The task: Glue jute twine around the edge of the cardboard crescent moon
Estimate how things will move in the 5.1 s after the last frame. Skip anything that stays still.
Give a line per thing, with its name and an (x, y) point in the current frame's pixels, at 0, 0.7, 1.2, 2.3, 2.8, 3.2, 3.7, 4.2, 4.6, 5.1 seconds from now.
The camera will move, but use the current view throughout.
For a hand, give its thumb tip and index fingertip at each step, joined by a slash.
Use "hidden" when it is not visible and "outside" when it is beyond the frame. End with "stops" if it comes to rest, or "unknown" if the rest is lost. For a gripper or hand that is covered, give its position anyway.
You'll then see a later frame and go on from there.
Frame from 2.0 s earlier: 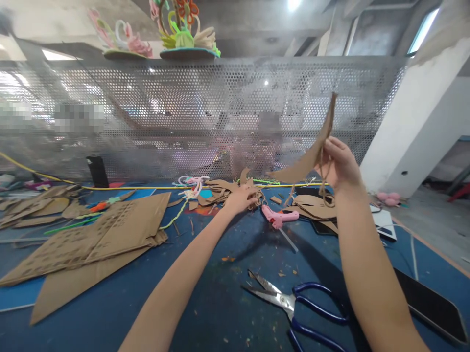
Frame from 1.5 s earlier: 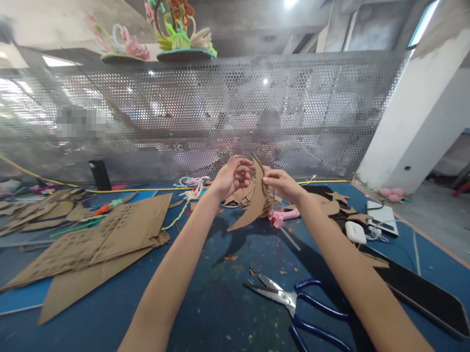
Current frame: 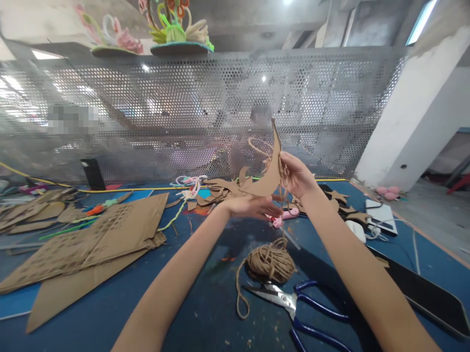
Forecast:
cardboard crescent moon: (270, 176) (248, 225) (305, 151) (339, 151) (331, 152) (277, 193) (241, 220) (230, 217) (222, 216) (157, 177)
ball of jute twine: (270, 262) (270, 262) (270, 262) (278, 246) (271, 240) (206, 213) (150, 189) stops
left hand: (278, 200)/(281, 202) (234, 154)/(230, 152) (289, 224)/(284, 229) (261, 241)/(269, 212) (263, 245)/(267, 227) unknown
right hand: (278, 156)/(276, 155) (248, 192)/(240, 191) (311, 136)/(308, 139) (333, 137)/(331, 145) (327, 131)/(328, 139) unknown

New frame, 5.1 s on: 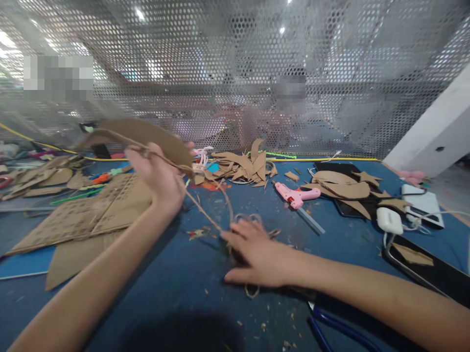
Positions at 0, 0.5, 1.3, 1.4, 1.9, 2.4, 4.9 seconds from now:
cardboard crescent moon: (147, 140) (216, 163) (273, 204) (273, 206) (274, 216) (272, 226) (276, 218)
pink hot glue gun: (294, 196) (291, 193) (323, 206) (329, 215) (329, 220) (329, 225) hidden
left hand: (152, 140)/(149, 139) (237, 168)/(237, 168) (264, 202)/(266, 206) (264, 204)/(266, 207) (262, 209)/(264, 206) (278, 206)/(276, 202) (213, 187)/(218, 190)
right hand: (225, 289)/(219, 237) (299, 202)/(283, 191) (315, 207)/(312, 201) (319, 211)/(314, 204) unknown

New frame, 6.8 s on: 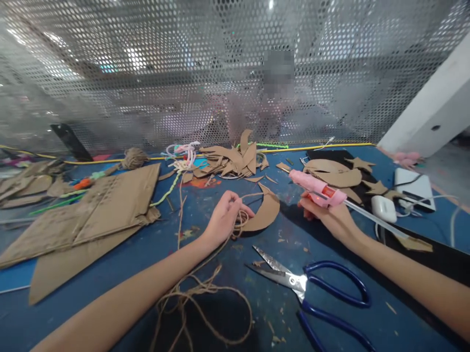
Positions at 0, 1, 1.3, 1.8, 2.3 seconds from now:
cardboard crescent moon: (267, 209) (270, 219) (266, 209) (283, 200) (294, 198)
pink hot glue gun: (317, 188) (304, 184) (303, 185) (321, 180) (333, 181)
left hand: (245, 199)/(238, 205) (254, 209)/(249, 215) (251, 205)/(245, 213) (265, 227)/(256, 225) outside/(194, 296)
right hand: (298, 200)/(303, 199) (278, 202)/(286, 193) (278, 203)/(283, 190) (289, 193)/(297, 186) (298, 194)/(312, 186)

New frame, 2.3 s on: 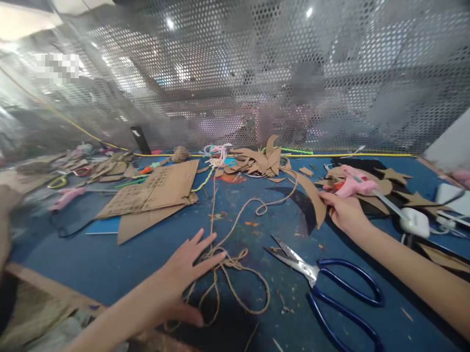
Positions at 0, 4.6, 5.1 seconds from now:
cardboard crescent moon: (314, 198) (283, 194) (282, 192)
left hand: (203, 319)/(222, 256) (280, 184)/(278, 192) (278, 182)/(275, 190)

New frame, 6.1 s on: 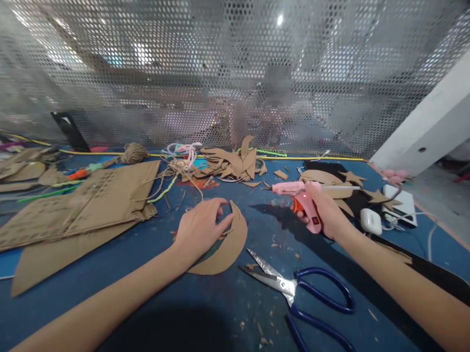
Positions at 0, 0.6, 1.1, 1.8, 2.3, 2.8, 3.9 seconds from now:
cardboard crescent moon: (230, 244) (250, 234) (250, 234) (250, 234) (250, 234) (232, 246) (217, 265)
pink hot glue gun: (301, 197) (320, 197) (310, 206) (311, 206) (294, 190) (287, 191) (288, 196)
left hand: (235, 217)/(232, 213) (325, 210)/(307, 191) (320, 226)/(301, 198) (319, 228)/(290, 215) (248, 249)/(249, 248) (225, 271)/(210, 260) (216, 241)/(212, 249)
right hand: (302, 182)/(293, 201) (321, 178)/(307, 195) (310, 184)/(294, 201) (317, 187)/(298, 205) (286, 189)/(287, 201) (294, 201)/(301, 200) (225, 266)/(237, 275)

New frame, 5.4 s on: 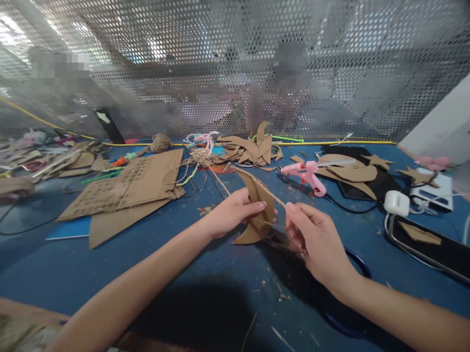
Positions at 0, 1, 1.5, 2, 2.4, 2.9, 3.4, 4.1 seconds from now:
cardboard crescent moon: (261, 213) (261, 223) (261, 219) (263, 218) (265, 216) (267, 216) (268, 220) (272, 224)
left hand: (270, 206)/(271, 206) (277, 209)/(272, 204) (272, 205)/(268, 201) (273, 206)/(269, 201) (277, 209)/(269, 206) (260, 194)/(254, 190) (267, 205)/(259, 206) (274, 219)/(268, 218)
right hand: (284, 203)/(291, 229) (293, 194)/(297, 217) (288, 198)/(296, 221) (283, 201)/(291, 223) (279, 204)/(274, 204) (283, 212)/(279, 220) (279, 222)/(279, 217) (284, 226)/(284, 231)

